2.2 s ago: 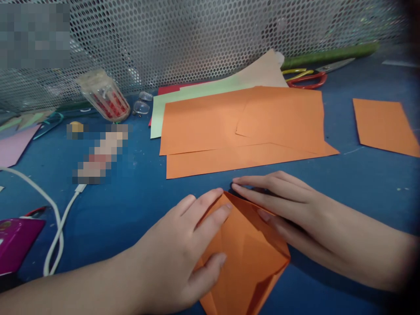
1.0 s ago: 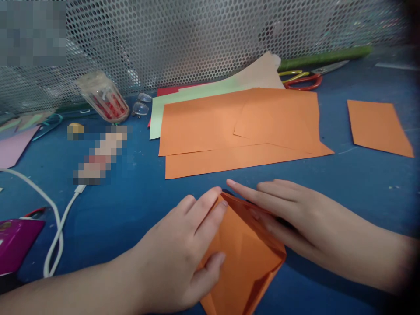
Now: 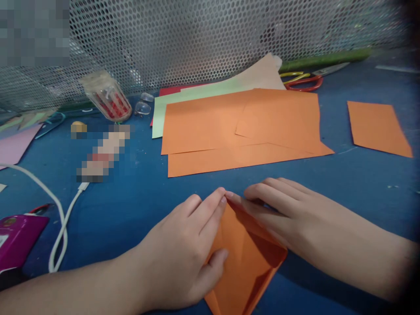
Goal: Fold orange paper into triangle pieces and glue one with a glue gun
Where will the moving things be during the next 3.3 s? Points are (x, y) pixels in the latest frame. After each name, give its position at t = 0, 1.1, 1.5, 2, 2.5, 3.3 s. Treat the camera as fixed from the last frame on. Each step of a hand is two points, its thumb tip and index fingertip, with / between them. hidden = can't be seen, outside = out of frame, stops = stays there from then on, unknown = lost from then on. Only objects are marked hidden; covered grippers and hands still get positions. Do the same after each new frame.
left hand: (218, 240)/(227, 202) (224, 244)/(231, 198) (225, 243)/(231, 200) (226, 243)/(234, 202) (224, 244)/(232, 204) (221, 245)/(231, 206)
right hand: (257, 209)/(225, 196) (275, 212)/(235, 215) (275, 218)/(236, 214) (277, 222)/(237, 212) (266, 213)/(294, 228) (250, 260)/(239, 235)

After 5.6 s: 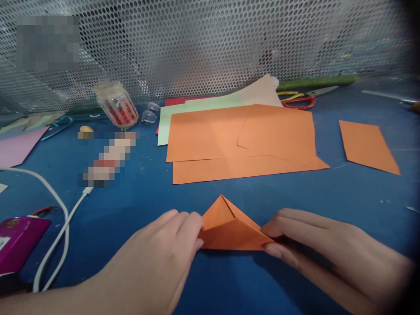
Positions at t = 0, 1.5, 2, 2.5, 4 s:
folded orange paper: (228, 229) (231, 223) (234, 220) (238, 218) (235, 224)
left hand: (184, 237)/(202, 246) (208, 258)/(226, 246) unknown

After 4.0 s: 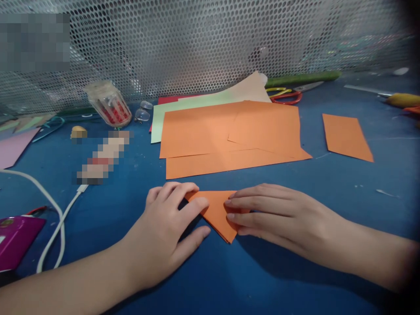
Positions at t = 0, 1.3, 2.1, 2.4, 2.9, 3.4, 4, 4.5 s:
left hand: (199, 217)/(206, 209) (200, 208)/(208, 204) (198, 233)/(213, 233) (202, 244)/(218, 234) (196, 233)/(215, 224) (191, 223)/(216, 225) (191, 225)/(208, 225) (197, 224)/(210, 228)
right hand: (246, 225)/(230, 227) (235, 207)/(250, 222) (243, 200)/(213, 195) (248, 203)/(218, 196) (248, 203)/(216, 187) (232, 201)/(220, 188) (246, 201)/(218, 198) (248, 214)/(225, 204)

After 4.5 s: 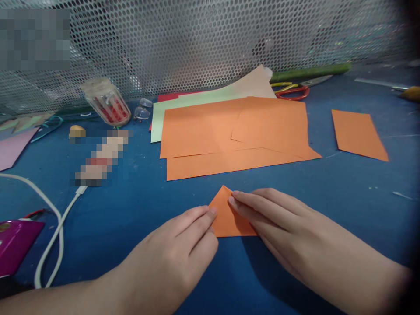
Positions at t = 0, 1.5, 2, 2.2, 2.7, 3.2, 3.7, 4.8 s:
folded orange paper: (227, 217) (234, 215) (234, 215) (234, 214) (232, 217) (233, 225) (233, 217) (234, 214)
left hand: (201, 238)/(214, 236) (199, 241)/(231, 233) (203, 244)/(229, 233) (202, 243)/(230, 232) (202, 217)/(210, 230) (204, 216)/(220, 225) (207, 217)/(219, 220) (201, 225)/(223, 214)
right hand: (256, 222)/(230, 209) (290, 276)/(255, 241) unknown

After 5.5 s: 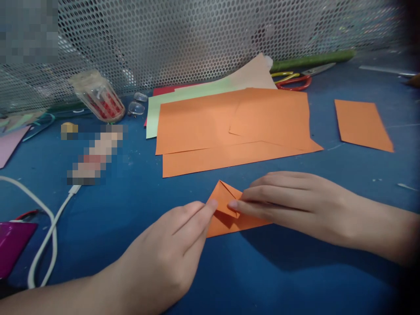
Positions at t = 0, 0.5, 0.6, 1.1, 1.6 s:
left hand: (193, 238)/(214, 221) (211, 242)/(222, 227) (208, 240)/(221, 227) (207, 239)/(222, 225) (207, 241)/(224, 225)
right hand: (262, 208)/(236, 212) (255, 215)/(235, 223) (259, 213)/(234, 228) (260, 214)/(241, 224) (258, 218)/(240, 227)

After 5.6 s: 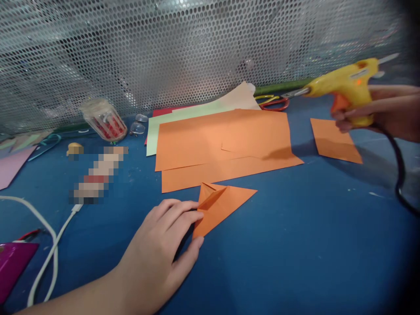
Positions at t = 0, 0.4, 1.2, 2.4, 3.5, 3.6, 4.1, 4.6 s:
folded orange paper: (219, 204) (218, 204) (210, 210) (210, 211) (211, 206) stops
yellow hot glue gun: (346, 86) (271, 147) (256, 173) (260, 183) hidden hidden hidden (278, 173)
right hand: (327, 102)/(321, 111) (280, 154)/(287, 161) (247, 185)/(263, 174) (258, 185)/(278, 189) unknown

